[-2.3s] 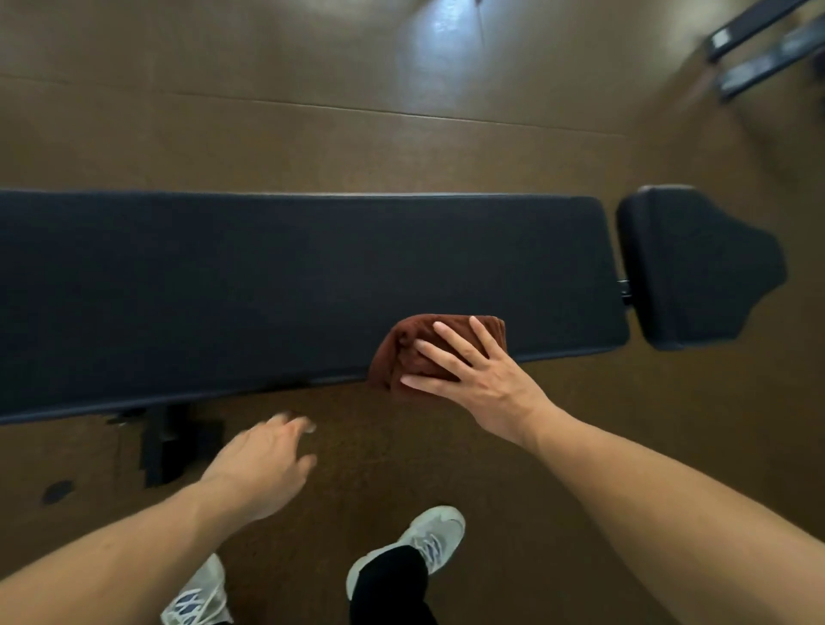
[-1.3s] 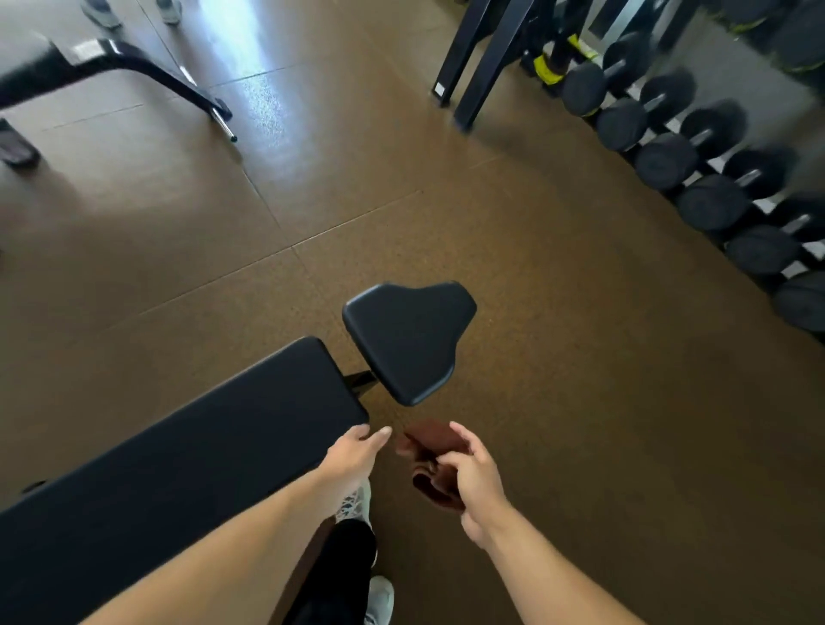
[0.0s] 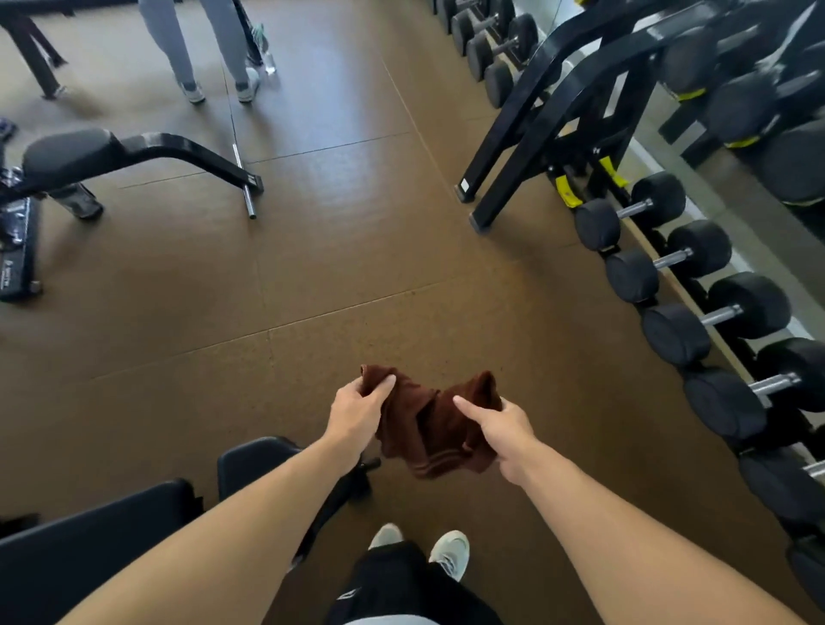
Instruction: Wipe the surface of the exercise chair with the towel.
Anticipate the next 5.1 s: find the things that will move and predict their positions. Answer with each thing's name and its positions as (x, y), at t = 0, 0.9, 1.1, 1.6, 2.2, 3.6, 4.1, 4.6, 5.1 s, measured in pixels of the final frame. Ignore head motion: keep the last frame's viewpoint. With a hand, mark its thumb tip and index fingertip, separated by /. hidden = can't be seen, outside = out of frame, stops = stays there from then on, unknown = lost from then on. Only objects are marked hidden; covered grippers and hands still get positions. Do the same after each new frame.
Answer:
brown towel: (433, 423) (326, 164) (283, 122) (177, 71) (54, 32) outside (62, 130) (79, 138) (61, 139)
left hand: (391, 374)/(391, 374) (283, 193)/(284, 224) (263, 141)/(298, 186) (117, 70)/(178, 82) (46, 68)/(62, 71) outside (32, 136)/(35, 139) (57, 145)/(55, 146) (29, 152)/(22, 149)
right hand: (453, 397)/(463, 400) (331, 149)/(313, 147) (278, 114)/(257, 110) (155, 42)/(146, 45) outside (8, 88)/(3, 94) (74, 118)/(73, 117) (107, 133)/(97, 128) (51, 144)/(53, 136)

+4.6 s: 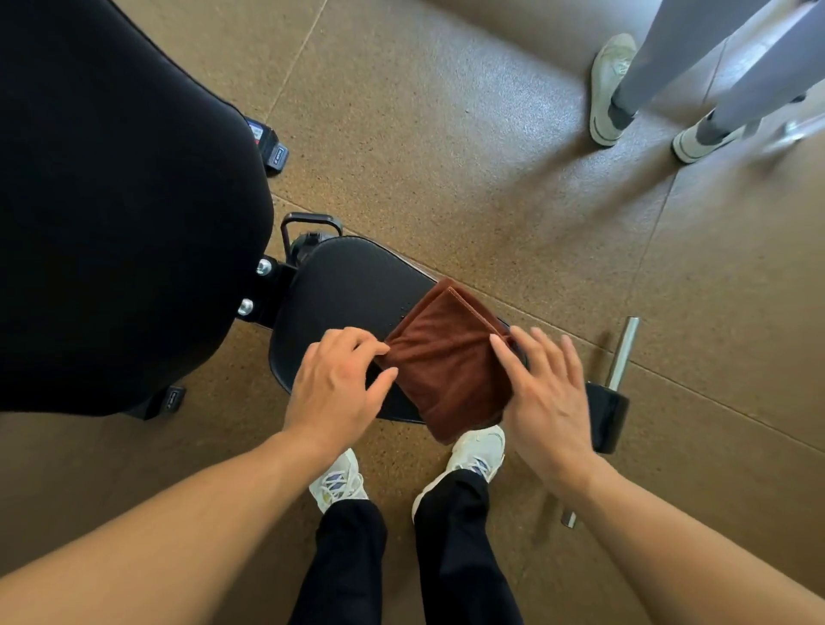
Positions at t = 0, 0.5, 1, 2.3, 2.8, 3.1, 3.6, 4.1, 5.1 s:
brown towel: (449, 360) (405, 311) (330, 306) (381, 379) (482, 309) (392, 241) (438, 283) (489, 370) (437, 394)
left hand: (393, 372)/(383, 350) (313, 316)/(303, 276) (249, 333)/(249, 309) (323, 310)/(296, 266) (377, 260)/(292, 258) (378, 263)/(292, 258) (377, 263)/(294, 257) (318, 344)/(294, 297) (329, 391)/(319, 334)
right hand: (519, 388)/(503, 338) (376, 323)/(390, 270) (299, 374)/(283, 332) (387, 450)/(349, 411) (481, 315)/(483, 288) (395, 240)/(378, 239) (458, 289)/(425, 265) (464, 427)/(470, 369) (480, 442)/(427, 433)

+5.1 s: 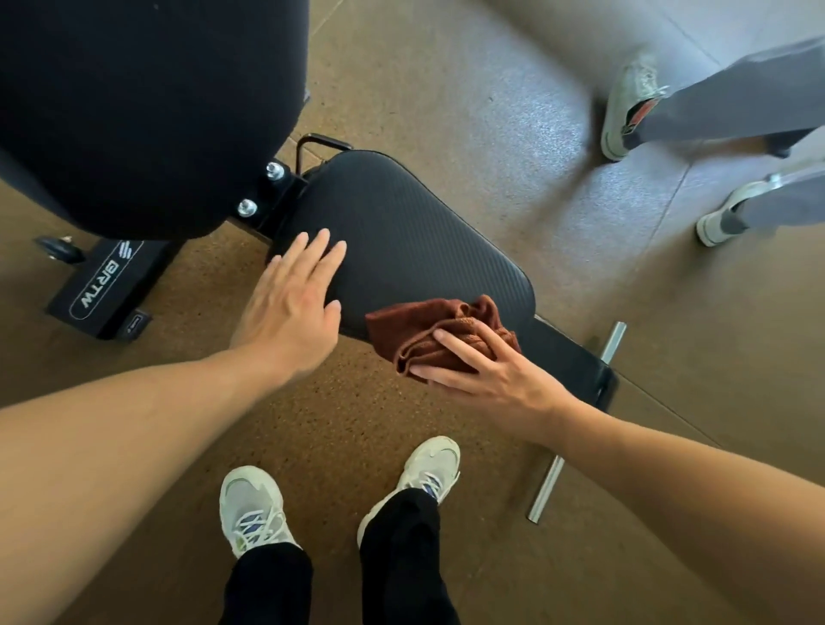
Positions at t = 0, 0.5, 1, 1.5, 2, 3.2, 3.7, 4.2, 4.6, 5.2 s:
brown towel: (441, 336) (496, 268) (477, 231) (405, 275) hidden hidden hidden hidden outside outside
left hand: (335, 298)/(336, 233) (434, 268)/(401, 207) (430, 280)/(402, 210) (365, 235)/(379, 187) unknown
right hand: (478, 393)/(425, 374) (497, 274)/(505, 235) (473, 264)/(466, 217) (444, 238)/(442, 221) unknown

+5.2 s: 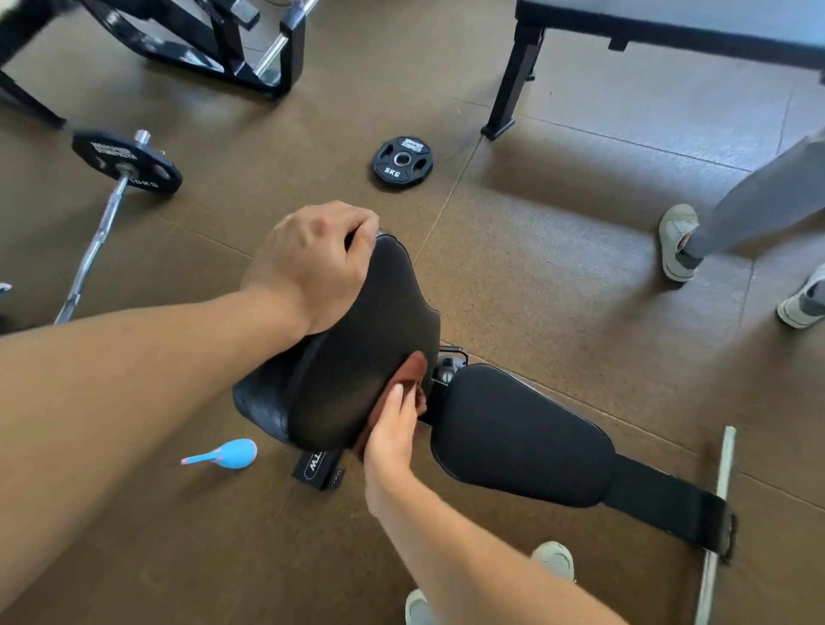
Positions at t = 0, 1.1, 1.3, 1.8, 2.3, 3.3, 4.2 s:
brown towel: (396, 397) (412, 283) (430, 308) (410, 361) (331, 376) (386, 429) (437, 350)
left hand: (366, 218)/(370, 237) (393, 220)/(404, 177) (396, 217)/(407, 188) (395, 220)/(403, 236) (337, 219)/(351, 206) (385, 390)/(397, 341) (418, 400)/(424, 363)
right hand: (398, 380)/(419, 368) (420, 263)/(401, 272) (436, 284)/(428, 294) (421, 337)/(413, 342) (309, 373)/(359, 322) (392, 424)/(412, 402) (455, 345)/(447, 338)

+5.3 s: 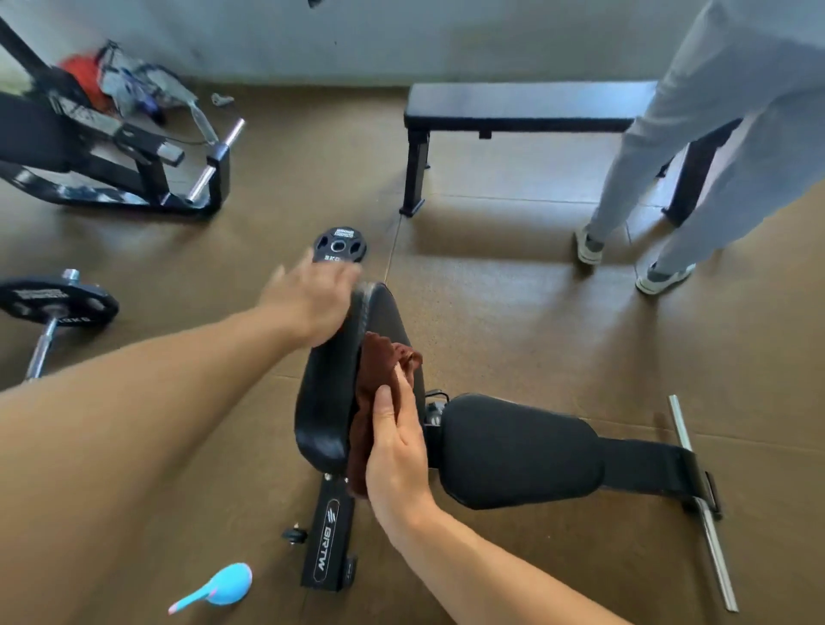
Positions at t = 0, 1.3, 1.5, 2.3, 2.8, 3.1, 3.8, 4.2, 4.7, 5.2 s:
brown towel: (379, 397) (397, 465) (394, 504) outside outside outside outside outside outside outside
left hand: (357, 266)/(356, 253) (332, 265)/(336, 301) (332, 263)/(324, 294) outside outside outside outside outside outside outside
right hand: (379, 385)/(388, 355) (405, 443)/(411, 440) (405, 479)/(406, 470) outside outside outside outside outside outside outside

